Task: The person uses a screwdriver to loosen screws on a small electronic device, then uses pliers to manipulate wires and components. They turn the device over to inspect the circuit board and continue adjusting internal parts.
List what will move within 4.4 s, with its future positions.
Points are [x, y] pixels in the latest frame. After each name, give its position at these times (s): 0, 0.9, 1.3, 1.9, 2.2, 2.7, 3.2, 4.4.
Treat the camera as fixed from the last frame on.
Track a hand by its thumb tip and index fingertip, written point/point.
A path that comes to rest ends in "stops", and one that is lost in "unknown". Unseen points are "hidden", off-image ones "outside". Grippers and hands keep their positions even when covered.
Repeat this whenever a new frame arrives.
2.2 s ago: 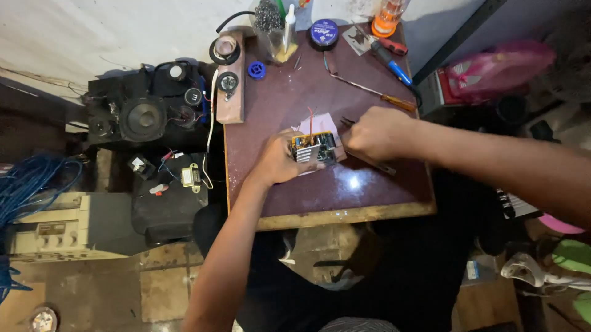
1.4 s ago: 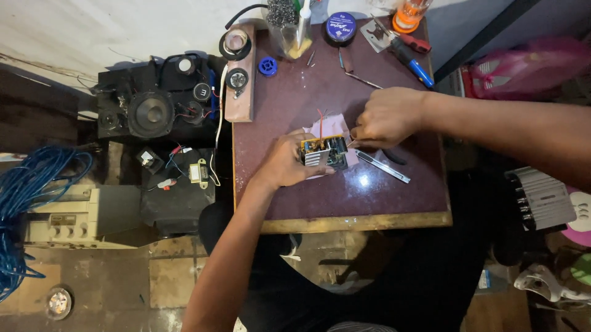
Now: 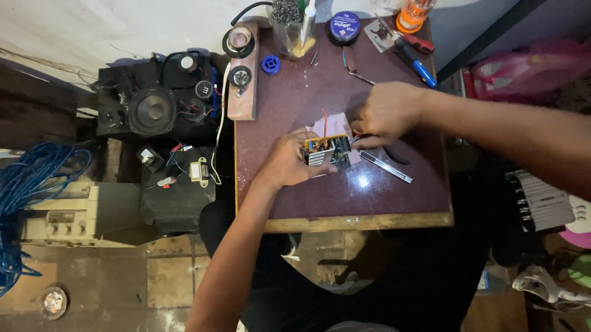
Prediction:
small red-handled screwdriver: [357, 138] [362, 159] [359, 160] [355, 154] [359, 141] [355, 134] [356, 131] [361, 157]
right hand: [357, 146]/[372, 127] [370, 168]/[368, 163] [364, 170]/[365, 164] [360, 162]/[367, 155] [357, 147]/[367, 144] [361, 139]/[360, 133] [360, 138]/[376, 124] [368, 165]/[374, 160]

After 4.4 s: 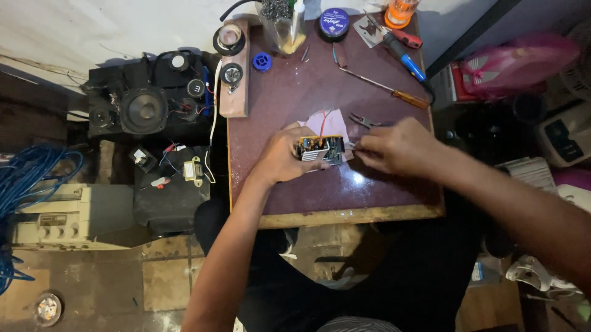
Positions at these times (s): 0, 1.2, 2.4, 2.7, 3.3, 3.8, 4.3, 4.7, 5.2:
circuit board device with heatsink: [322, 151] [321, 147] [314, 151] [319, 157] [315, 164] [318, 158] [336, 146] [344, 138] [348, 136]
small red-handled screwdriver: [354, 150] [351, 137] [350, 177] [352, 177] [351, 182] [363, 187] hidden hidden hidden
left hand: [329, 167]/[321, 144] [326, 166]/[318, 147] [337, 165]/[324, 143] [341, 172]/[326, 149] [345, 185]/[326, 160] [340, 191]/[322, 169] [360, 167]/[334, 158] [379, 169]/[344, 141] [295, 158]/[310, 125]
right hand: [361, 158]/[366, 153] [347, 143]/[358, 136] [351, 185]/[354, 179] [353, 183]/[357, 178] [351, 183]/[360, 180] [355, 195]/[368, 175] [361, 153]/[346, 144] [365, 134]/[361, 123] [368, 120]/[340, 130]

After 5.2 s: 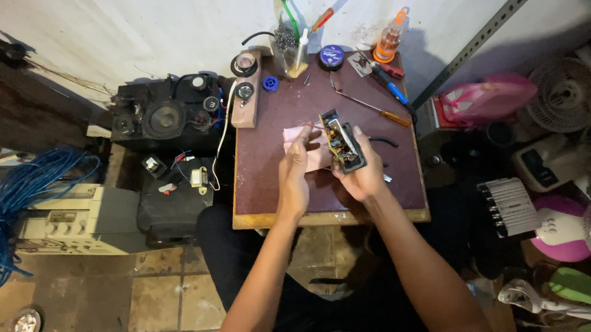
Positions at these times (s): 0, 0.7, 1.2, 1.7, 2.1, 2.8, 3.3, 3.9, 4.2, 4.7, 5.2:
circuit board device with heatsink: [342, 143] [349, 149] [347, 151] [331, 153] [333, 160] [337, 165] [338, 163] [345, 161] [347, 166] [352, 169] [324, 163]
left hand: [297, 142]/[309, 124] [340, 162]/[328, 117] [323, 154]/[326, 121] [342, 171]/[316, 129] [337, 180]/[323, 139] [345, 172]/[328, 152] [345, 169]/[326, 152] [359, 177]/[334, 142] [357, 179]/[334, 144] [367, 184]/[341, 150] [340, 169]/[319, 154]
right hand: [359, 129]/[335, 139] [360, 133]/[333, 140] [363, 131]/[337, 135] [355, 138]/[344, 125] [360, 141]/[346, 133] [369, 136]/[347, 143] [362, 132]/[353, 155] [365, 120]/[349, 130] [373, 122]/[338, 130] [384, 129]/[336, 138] [365, 129]/[323, 128]

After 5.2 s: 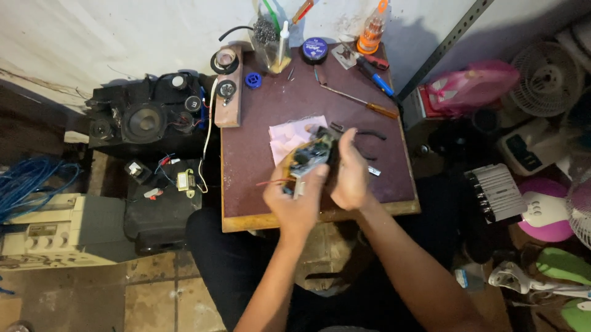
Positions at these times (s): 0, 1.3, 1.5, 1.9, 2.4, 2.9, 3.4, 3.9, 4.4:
circuit board device with heatsink: [310, 161] [292, 137] [295, 143] [298, 138] [294, 141] stops
small red-handled screwdriver: hidden [337, 174] [337, 176] [332, 162] [331, 153] [323, 148] [323, 149] [317, 147] [322, 142]
left hand: [327, 167]/[304, 152] [302, 147]/[290, 128] [303, 151]/[295, 127] [303, 154]/[289, 107] [300, 159]/[290, 110] [300, 159]/[293, 111] [297, 168]/[294, 107] [301, 168]/[297, 111] [301, 168]/[295, 117]
right hand: [350, 124]/[308, 125] [343, 183]/[346, 173] [345, 184]/[348, 176] [335, 171]/[331, 160] [337, 160]/[333, 155] [336, 152]/[334, 154] [328, 153]/[333, 154] [326, 152]/[331, 153] [321, 146]/[320, 143]

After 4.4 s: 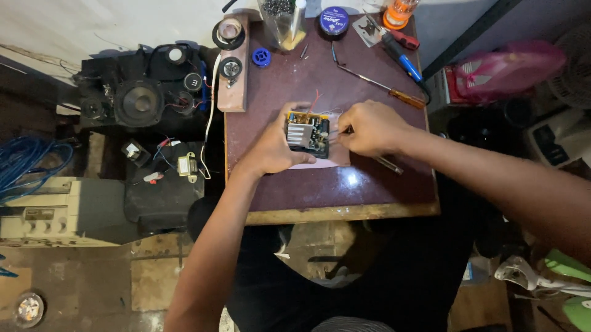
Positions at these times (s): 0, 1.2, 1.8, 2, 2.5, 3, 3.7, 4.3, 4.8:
left hand: [316, 165]/[311, 106] [317, 165]/[311, 113] [313, 164]/[306, 122] stops
right hand: [338, 139]/[337, 135] [338, 146]/[350, 145] [338, 134]/[340, 133] [341, 134]/[342, 133] [342, 140]/[347, 137] [346, 149]/[356, 151] [348, 153]/[345, 149] [338, 144]/[353, 141] [342, 138]/[345, 134]

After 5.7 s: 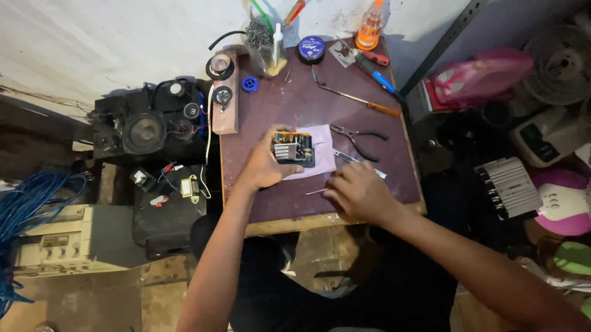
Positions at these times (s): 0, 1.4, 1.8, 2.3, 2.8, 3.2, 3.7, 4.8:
silver utility knife: [356, 162] [319, 151] [314, 149] stops
left hand: [302, 171]/[292, 131] [302, 169]/[285, 117] [301, 168]/[284, 116] [303, 168]/[286, 118] [304, 168]/[287, 119] [303, 168]/[287, 119] [303, 170]/[289, 119] [304, 171]/[293, 124]
right hand: [324, 194]/[331, 185] [336, 154]/[322, 150] [332, 155]/[329, 157] [333, 152]/[322, 152] [330, 152]/[327, 154] [333, 154]/[326, 152] [335, 155]/[327, 150] [332, 158]/[328, 157]

